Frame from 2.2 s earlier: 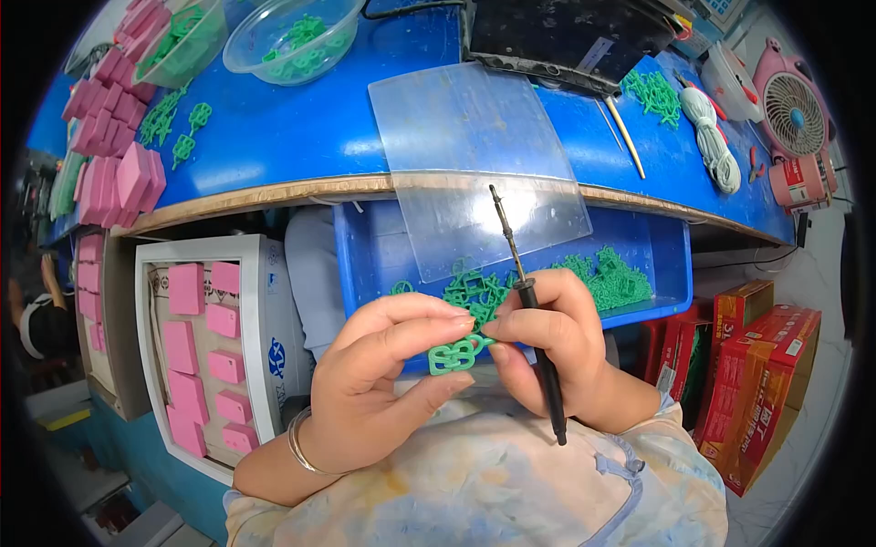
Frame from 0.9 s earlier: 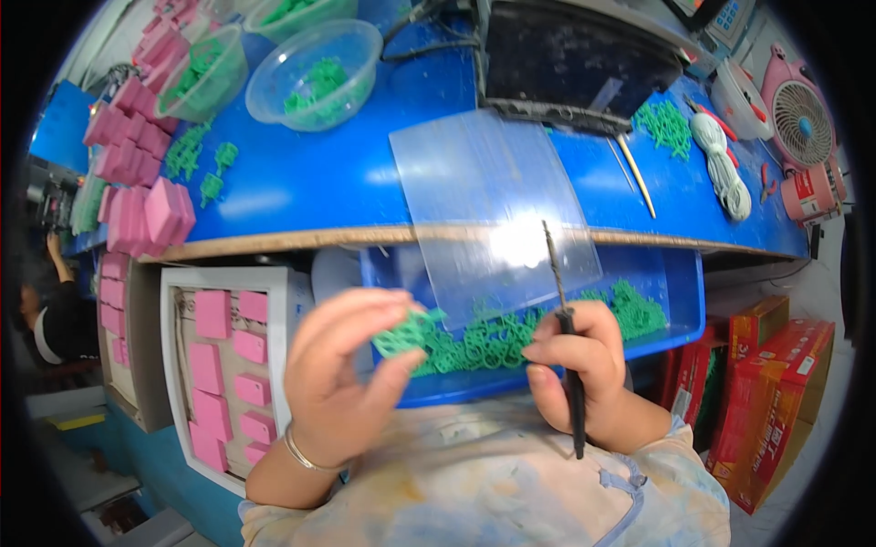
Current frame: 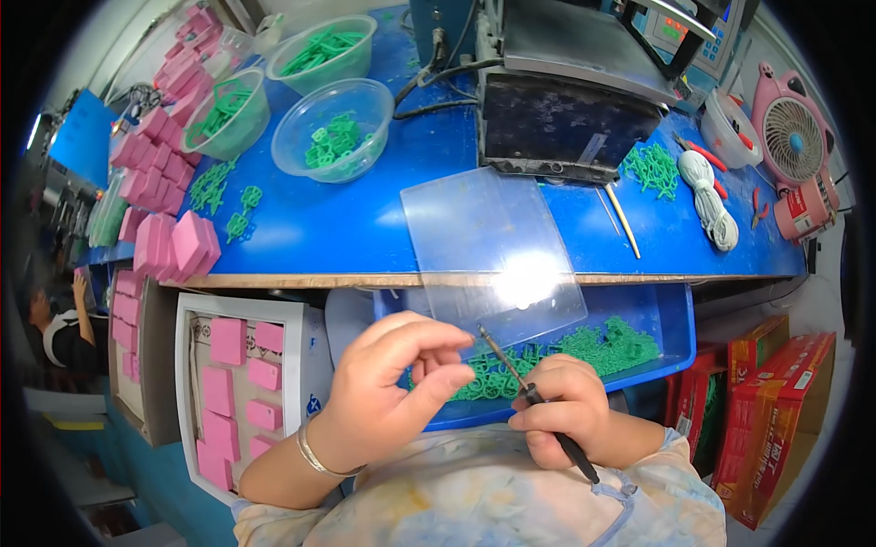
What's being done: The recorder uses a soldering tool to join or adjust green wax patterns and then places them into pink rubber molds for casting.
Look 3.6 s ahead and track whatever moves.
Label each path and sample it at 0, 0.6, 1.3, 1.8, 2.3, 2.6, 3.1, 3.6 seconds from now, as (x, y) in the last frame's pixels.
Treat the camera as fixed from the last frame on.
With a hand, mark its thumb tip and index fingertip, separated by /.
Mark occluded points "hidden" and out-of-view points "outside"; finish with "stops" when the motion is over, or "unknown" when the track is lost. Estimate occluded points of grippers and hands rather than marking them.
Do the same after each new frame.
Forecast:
black-handled soldering iron: (538, 402) (560, 400) (511, 370) (511, 396) (509, 395) (510, 389) (546, 437) (532, 447)
green wax pattern: (235, 226) (236, 223) (422, 372) (453, 417) (457, 436) (467, 427) (437, 399) (441, 397)
left hand: (459, 370)/(455, 340) (256, 235)/(238, 241) (396, 379)/(415, 376) (457, 453)/(428, 366) (474, 457)/(467, 403) (459, 453)/(469, 391) (449, 408)/(450, 366) (446, 407)/(446, 364)
right hand: (519, 426)/(518, 420) (539, 427)/(534, 417) (464, 407)/(477, 370) (477, 419)/(487, 404) (478, 415)/(482, 405) (480, 408)/(484, 396) (544, 481)/(529, 456) (528, 474)/(546, 460)

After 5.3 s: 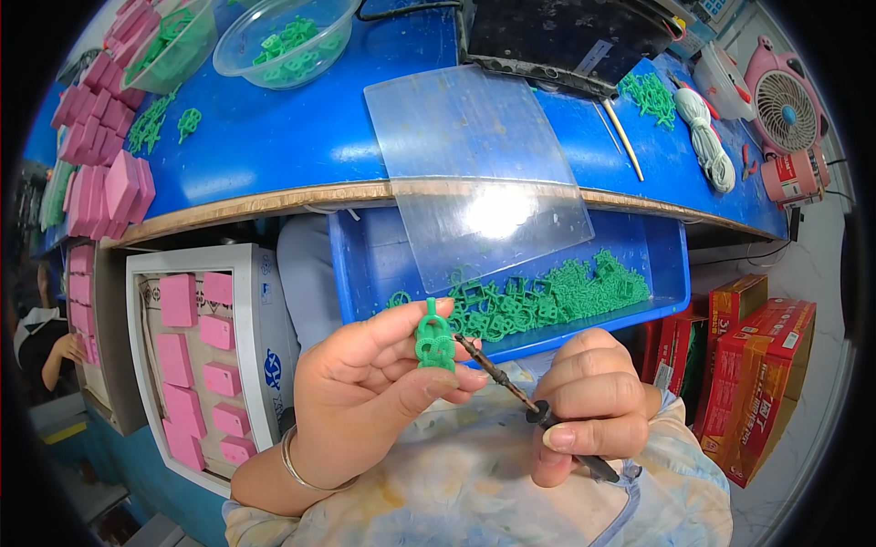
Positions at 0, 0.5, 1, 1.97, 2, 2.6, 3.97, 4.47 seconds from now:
black-handled soldering iron: hidden (538, 412) (534, 409) (547, 383) (546, 383) (549, 402) hidden (526, 404)
green wax pattern: hidden (434, 341) (436, 341) (444, 363) (443, 363) (424, 330) (429, 339) (429, 339)

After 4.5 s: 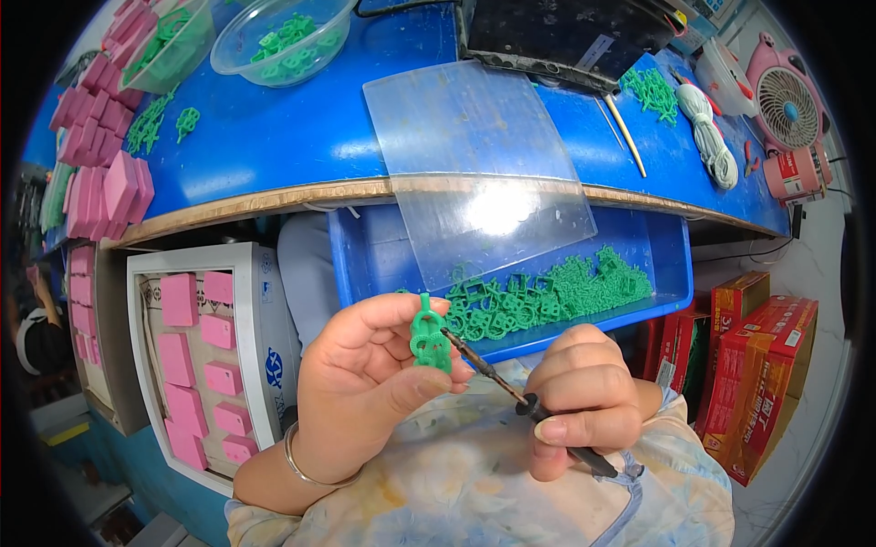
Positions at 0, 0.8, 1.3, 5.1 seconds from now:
black-handled soldering iron: (528, 403) (530, 312) (538, 323) (534, 315)
green wax pattern: (430, 339) (453, 356) stops
left hand: (446, 375)/(427, 295) (451, 374)/(462, 305) (466, 395)/(472, 337) (462, 386)/(472, 336)
right hand: (529, 468)/(548, 425) (478, 357)/(485, 335) (478, 372)/(490, 349) (478, 355)/(495, 333)

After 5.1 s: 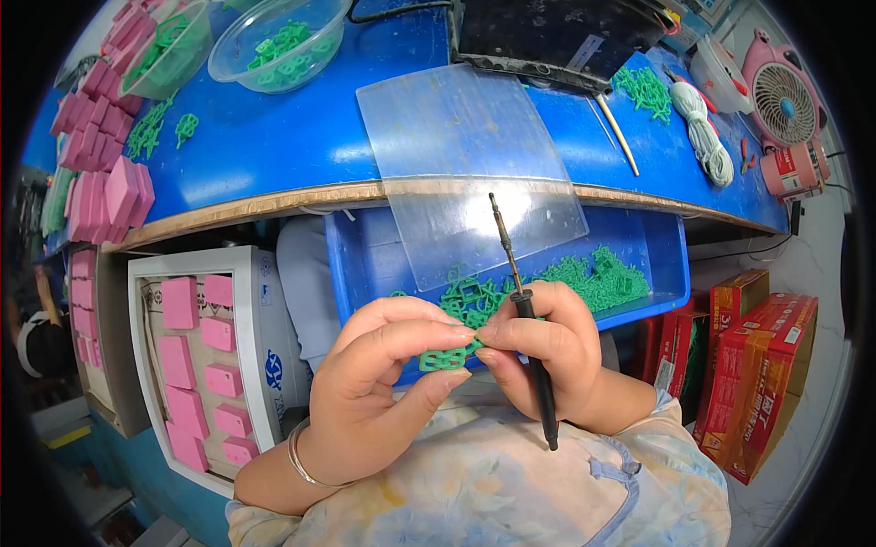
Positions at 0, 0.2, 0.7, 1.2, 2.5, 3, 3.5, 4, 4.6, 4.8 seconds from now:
black-handled soldering iron: (526, 315) (526, 315) (526, 312) (525, 310) (554, 297) (563, 293) (518, 323) (543, 372) (552, 320) (533, 322)
green wax pattern: (186, 127) (186, 127) (186, 127) (186, 127) hidden (176, 125) (456, 348) (535, 469) (477, 357) (464, 361)
left hand: (455, 385)/(464, 335) (455, 386)/(463, 335) (460, 385)/(462, 326) (455, 378)/(457, 321) (214, 48)/(210, 26) (190, 136)/(184, 106) (437, 357)/(425, 313) (407, 356)/(417, 313) (391, 361)/(379, 338) (464, 413)/(411, 272)
right hand: (472, 354)/(487, 332) (474, 355)/(486, 332) (473, 353)/(485, 330) (472, 352)/(483, 329) (504, 335)/(515, 311) (516, 333)/(523, 308) (458, 377)/(479, 341) (557, 435)/(540, 415) (499, 356)/(517, 336) (488, 358)/(503, 339)

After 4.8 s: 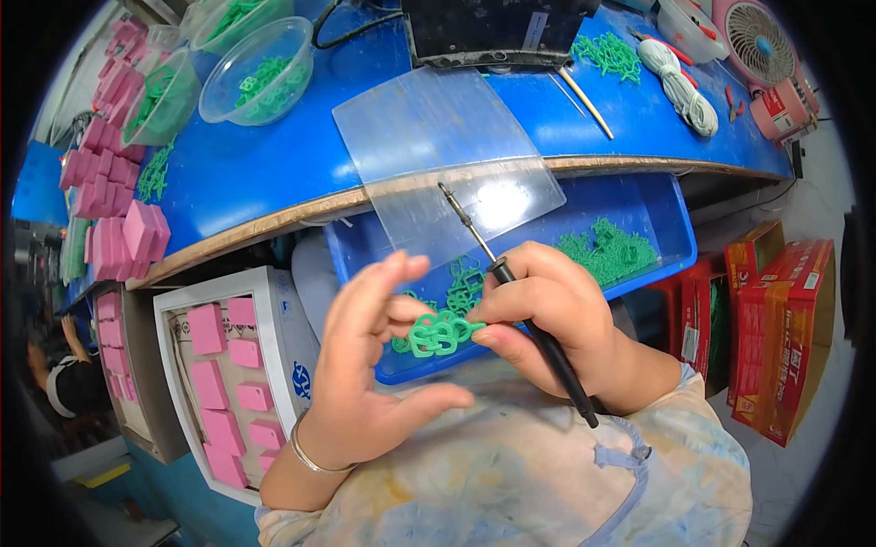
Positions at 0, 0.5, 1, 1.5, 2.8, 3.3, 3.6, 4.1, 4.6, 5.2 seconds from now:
black-handled soldering iron: (515, 295) (507, 302) (564, 382) (537, 368) (532, 389) (526, 394) (523, 400) stops
green wax pattern: (439, 334) (434, 348) (410, 350) (431, 362) (407, 336) (398, 338) (398, 342) (400, 345) stops
left hand: (458, 389)/(388, 261) (459, 367)/(442, 307) (443, 359)/(421, 315) (460, 371)/(443, 327) (443, 354)/(418, 302) (434, 345)/(412, 303) (437, 348)/(410, 305) (441, 348)/(408, 313) (438, 353)/(403, 321) (438, 354)/(402, 322)
right hand: (478, 335)/(485, 314) (469, 340)/(474, 316) (580, 451)/(526, 402) (546, 407)/(548, 381) (544, 429)/(555, 400) (541, 432)/(550, 406) (534, 446)/(544, 409) (527, 447)/(541, 411) (528, 448)/(542, 412) (528, 454)/(537, 415)

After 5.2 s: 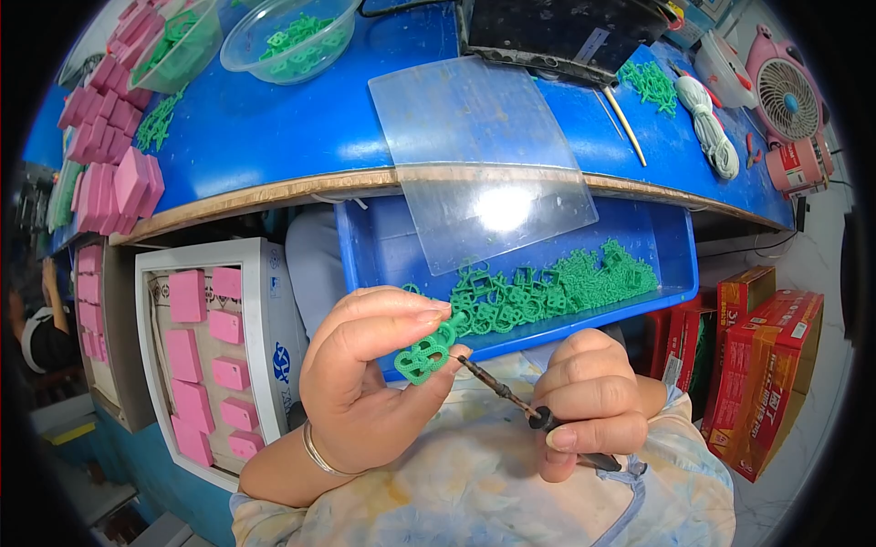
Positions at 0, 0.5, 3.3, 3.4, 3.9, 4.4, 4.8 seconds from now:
black-handled soldering iron: (539, 417) (537, 416) (544, 421) (543, 422) (551, 424) (543, 299) (532, 306)
green wax pattern: (426, 353) (425, 353) (429, 350) (428, 351) (429, 350) (447, 355) (458, 354)
left hand: (453, 357)/(429, 321) (449, 357)/(430, 322) (459, 358)/(439, 314) (459, 358)/(439, 314) (459, 357)/(439, 314) (462, 365)/(458, 321) (475, 370)/(469, 321)
right hand: (545, 469)/(562, 431) (539, 466)/(558, 429) (553, 467)/(569, 432) (552, 468)/(568, 431) (558, 460)/(573, 436) (502, 358)/(506, 313) (483, 347)/(493, 319)

